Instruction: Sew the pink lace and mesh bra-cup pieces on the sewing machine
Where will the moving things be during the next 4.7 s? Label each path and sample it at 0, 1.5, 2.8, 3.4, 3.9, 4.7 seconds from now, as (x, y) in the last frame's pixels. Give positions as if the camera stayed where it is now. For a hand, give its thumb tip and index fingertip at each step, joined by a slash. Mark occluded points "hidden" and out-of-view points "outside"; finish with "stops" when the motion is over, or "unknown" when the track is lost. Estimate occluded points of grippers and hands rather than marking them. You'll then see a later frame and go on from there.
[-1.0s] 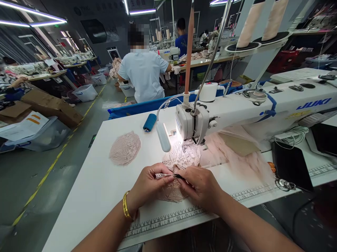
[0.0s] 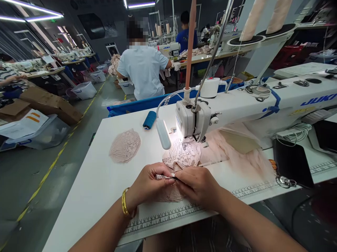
black and red thread snips: (178, 179) (180, 179) (174, 187) (174, 191) (172, 177) (173, 178)
pink lace and mesh cup piece: (171, 189) (171, 190) (147, 173) (151, 178) (156, 197) (156, 196)
left hand: (175, 180)/(173, 183) (176, 179)/(174, 181) (133, 158)/(140, 157) (145, 172)/(146, 173) (160, 177)/(160, 170) (160, 176)/(161, 169)
right hand: (179, 180)/(178, 184) (180, 180)/(182, 188) (176, 190)/(165, 177) (177, 197)/(165, 187) (169, 182)/(173, 184) (170, 180)/(173, 183)

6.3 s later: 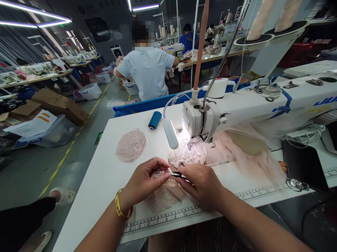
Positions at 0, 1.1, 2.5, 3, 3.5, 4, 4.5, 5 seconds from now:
pink lace and mesh cup piece: (165, 192) (166, 193) (167, 194) (170, 192) (171, 194) (171, 195) stops
left hand: (169, 174)/(170, 168) (170, 180)/(171, 175) (176, 177)/(172, 180) (175, 178)/(174, 181) (175, 180)/(175, 184) (173, 181)/(174, 186) (171, 183)/(173, 187) (172, 184)/(174, 189)
right hand: (178, 177)/(179, 178) (178, 179)/(183, 186) (180, 179)/(187, 188) (181, 177)/(184, 184) (176, 182)/(186, 184) (172, 184)/(184, 186) (172, 183)/(185, 185) (169, 184)/(182, 186)

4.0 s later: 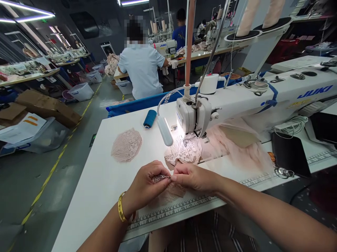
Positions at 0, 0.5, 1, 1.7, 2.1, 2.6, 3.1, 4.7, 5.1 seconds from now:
black and red thread snips: hidden hidden hidden (197, 165) (202, 149) (194, 153) (198, 151) (190, 147) (189, 148)
pink lace and mesh cup piece: (168, 191) (168, 192) (168, 193) (127, 172) stops
pink lace cup piece: (184, 151) (184, 151) (184, 151) (187, 150) (189, 145) (186, 146) (188, 146) (182, 149) (182, 149)
left hand: (169, 178)/(170, 182) (167, 179)/(169, 184) (169, 181)/(170, 185) (182, 171)/(187, 165) (194, 147)/(189, 156) (188, 142)/(178, 147) (188, 153)/(187, 158) unknown
right hand: (168, 181)/(180, 182) (168, 180)/(180, 180) (164, 181)/(178, 182) (199, 168)/(195, 163) (198, 151)/(201, 152) (192, 153)/(193, 154) (196, 151)/(197, 153) (191, 147)/(192, 148) (191, 149)/(193, 150)

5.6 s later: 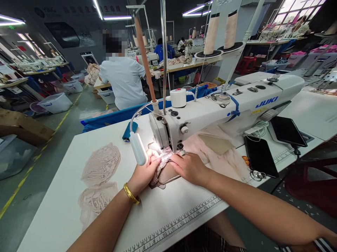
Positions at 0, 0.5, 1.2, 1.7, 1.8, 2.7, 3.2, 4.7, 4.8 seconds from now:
black and red thread snips: (171, 161) (170, 161) (167, 161) (167, 161) (167, 161) (167, 161) (167, 162) (175, 170) (182, 167)
right hand: (173, 162)/(175, 163) (172, 163)/(175, 164) (172, 162)/(174, 167) (170, 162)/(173, 167) (171, 162)/(173, 167) (170, 162)/(173, 167) (171, 162)/(175, 168) (172, 169)/(176, 174) (178, 165)/(179, 167)

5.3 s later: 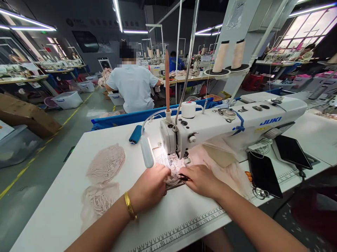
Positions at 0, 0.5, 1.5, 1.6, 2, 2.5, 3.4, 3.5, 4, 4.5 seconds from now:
black and red thread snips: (184, 177) (186, 175) (187, 167) (188, 166) (188, 167) (183, 167) (183, 168) (183, 168) (182, 170) hidden
left hand: (160, 181)/(169, 182) (159, 175)/(159, 183) (173, 168)/(177, 171) (176, 168)/(177, 170) (177, 166)/(179, 169) (176, 166)/(180, 168) (177, 166)/(181, 169) (177, 166)/(181, 169) (178, 168)/(181, 170) (178, 169)/(181, 173)
right hand: (187, 180)/(183, 179) (182, 177)/(181, 173) (186, 169)/(186, 167) (184, 167)/(185, 167) (183, 169)/(186, 167) (185, 167)/(188, 171) (186, 167)/(188, 171) (186, 166)/(189, 170) (185, 167)/(186, 170) (183, 170)/(187, 176)

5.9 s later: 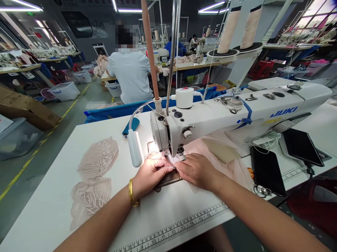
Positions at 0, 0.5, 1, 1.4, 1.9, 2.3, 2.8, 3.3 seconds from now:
black and red thread snips: (175, 169) (175, 168) (175, 168) (175, 168) (174, 168) (175, 168) (175, 168) (185, 180)
pink lace cup piece: (171, 160) (170, 160) (170, 159) (170, 160) (170, 160) (171, 159) (171, 160) (162, 175)
left hand: (174, 166)/(175, 172) (174, 167)/(172, 171) (173, 166)/(171, 171) (175, 166)/(172, 171) (175, 167)/(172, 172) (174, 168)/(171, 171) (176, 168)/(173, 172) (145, 181)/(148, 171)
right hand: (181, 166)/(182, 172) (180, 166)/(183, 174) (180, 166)/(182, 172) (180, 166)/(181, 171) (178, 167)/(181, 173) (179, 168)/(183, 173) (178, 167)/(181, 173) (181, 178)/(176, 174)

